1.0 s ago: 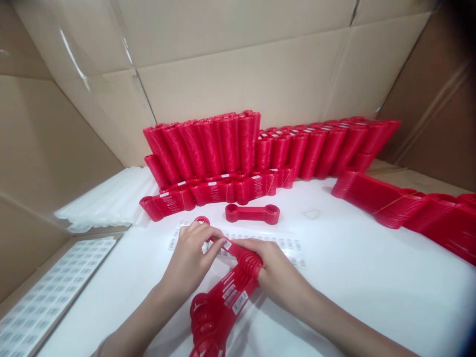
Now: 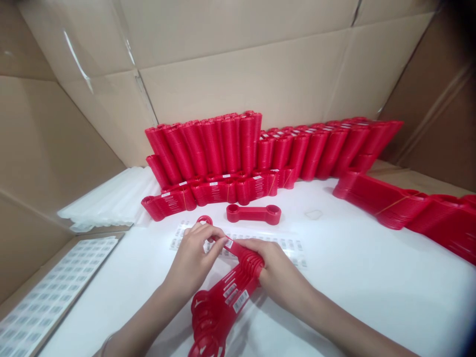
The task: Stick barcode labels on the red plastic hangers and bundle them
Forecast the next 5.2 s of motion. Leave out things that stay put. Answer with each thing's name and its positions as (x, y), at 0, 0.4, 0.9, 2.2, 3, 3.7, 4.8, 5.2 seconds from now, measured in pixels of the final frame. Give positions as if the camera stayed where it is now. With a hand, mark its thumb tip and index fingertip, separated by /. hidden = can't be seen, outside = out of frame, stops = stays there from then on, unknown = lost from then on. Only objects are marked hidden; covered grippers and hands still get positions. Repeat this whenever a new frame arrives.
bunch of red plastic hangers: (227, 294) (227, 296) (231, 275) (223, 291) (227, 286) (226, 282) (229, 294) (228, 296)
strip of barcode labels: (238, 246) (238, 246) (238, 246) (238, 246) (242, 247) (254, 255) stops
left hand: (227, 238)/(225, 244) (223, 235)/(220, 232) (199, 224)/(203, 217) (185, 222)/(190, 220) (187, 222)/(193, 221) (211, 230)/(209, 233) (227, 236)/(223, 243) (208, 221)/(206, 217)
right hand: (255, 267)/(220, 246) (252, 268)/(218, 249) (251, 251)/(230, 231) (240, 258)/(221, 240) (242, 255)/(224, 241) (253, 259)/(225, 240) (254, 266)/(221, 250) (243, 263)/(217, 245)

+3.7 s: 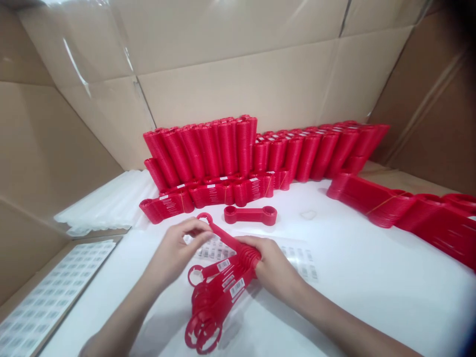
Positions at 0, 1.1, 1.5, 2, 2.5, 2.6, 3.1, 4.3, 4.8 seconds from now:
bunch of red plastic hangers: (225, 282) (227, 293) (226, 294) (236, 259) (228, 276) (229, 276) (225, 274) (227, 287) (234, 264)
left hand: (210, 230)/(209, 234) (225, 236)/(222, 244) (207, 222)/(205, 218) (200, 229)/(204, 223) (186, 223)/(194, 221) (190, 225)/(195, 227) (187, 216)/(184, 218) (215, 229)/(213, 221) (198, 226)/(202, 223)
right hand: (251, 259)/(224, 240) (252, 266)/(220, 250) (242, 263)/(216, 245) (259, 240)/(242, 216) (249, 253)/(228, 234) (248, 254)/(227, 235) (254, 256)/(228, 241) (245, 261)/(220, 239) (256, 243)/(238, 222)

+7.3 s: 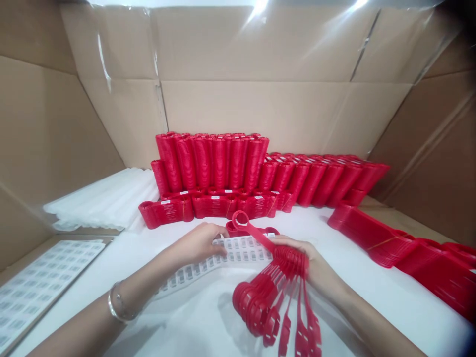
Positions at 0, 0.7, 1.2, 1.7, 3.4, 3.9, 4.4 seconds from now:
bunch of red plastic hangers: (277, 287) (284, 286) (275, 298) (276, 291) (328, 247) (302, 271) (267, 303)
strip of barcode labels: (212, 260) (204, 256) (202, 278) (205, 279) (255, 222) (254, 218) (207, 247)
left hand: (228, 254)/(228, 249) (222, 246)/(212, 243) (248, 257)/(244, 249) (238, 262)/(226, 252) (208, 227)/(201, 228) (198, 218)/(195, 218) (243, 240)/(247, 231)
right hand: (275, 252)/(264, 242) (283, 250)/(273, 239) (272, 261)/(260, 251) (276, 255)/(265, 245) (325, 224)/(317, 211) unknown

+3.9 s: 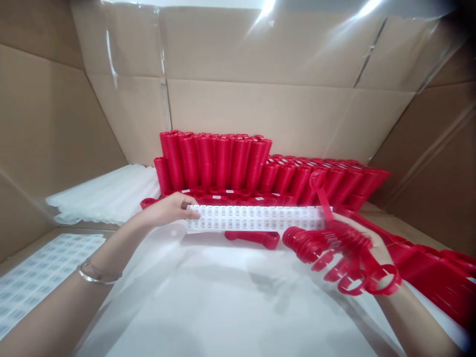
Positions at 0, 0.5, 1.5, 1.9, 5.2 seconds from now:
bunch of red plastic hangers: (304, 271) (271, 301) (275, 277) (280, 297) (187, 233)
strip of barcode labels: (255, 218) (208, 244) (183, 275) stops
left hand: (200, 216)/(197, 216) (246, 239)/(249, 230) (232, 212)/(224, 215) (263, 245)/(256, 249) (183, 234)/(179, 232)

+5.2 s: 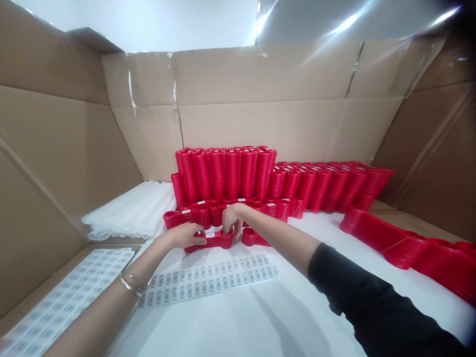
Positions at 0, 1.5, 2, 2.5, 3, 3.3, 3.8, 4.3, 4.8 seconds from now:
bunch of red plastic hangers: (262, 238) (268, 242) (271, 246) (278, 234) (271, 243) (272, 249) (270, 241) (279, 234) (277, 234)
strip of barcode labels: (208, 280) (208, 280) (208, 280) (208, 280) (208, 280) (208, 280) (208, 280) (210, 281) (231, 269)
left hand: (205, 243)/(200, 242) (252, 248)/(256, 239) (256, 252)/(255, 247) (295, 230)/(282, 197) (288, 224)/(269, 208) (287, 225)/(287, 217) (267, 212)/(267, 210) (263, 254)/(265, 256) (286, 252)/(281, 255)

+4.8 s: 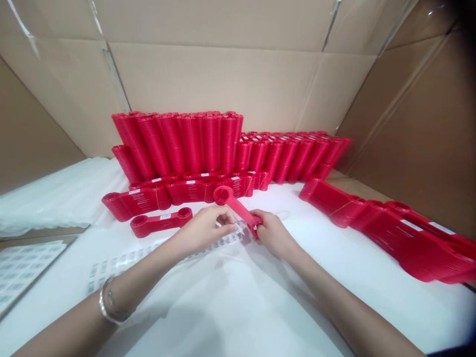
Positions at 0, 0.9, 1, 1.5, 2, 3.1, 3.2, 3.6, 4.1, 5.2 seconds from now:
bunch of red plastic hangers: (238, 208) (234, 211) (232, 212) (235, 209) (240, 209) (236, 213) (236, 213) (234, 212) (232, 219) (239, 211)
strip of barcode labels: (170, 255) (168, 254) (168, 254) (168, 254) (168, 255) (173, 249) (173, 249) (173, 249) (173, 249) (175, 240)
left hand: (237, 227)/(232, 231) (236, 214)/(232, 219) (235, 213)/(229, 218) (216, 194)/(221, 189) (223, 216)/(223, 217) (241, 213)/(236, 216) (240, 212)/(236, 215) (238, 212)/(235, 217) (221, 198)/(216, 190) (222, 221)/(220, 222)
right hand: (261, 234)/(246, 225) (255, 235)/(241, 229) (255, 236)/(238, 230) (258, 234)/(238, 222) (265, 226)/(245, 211) (261, 231)/(242, 218) (260, 232)/(242, 219) (260, 235)/(240, 220) (257, 233)/(237, 221) (268, 226)/(249, 214)

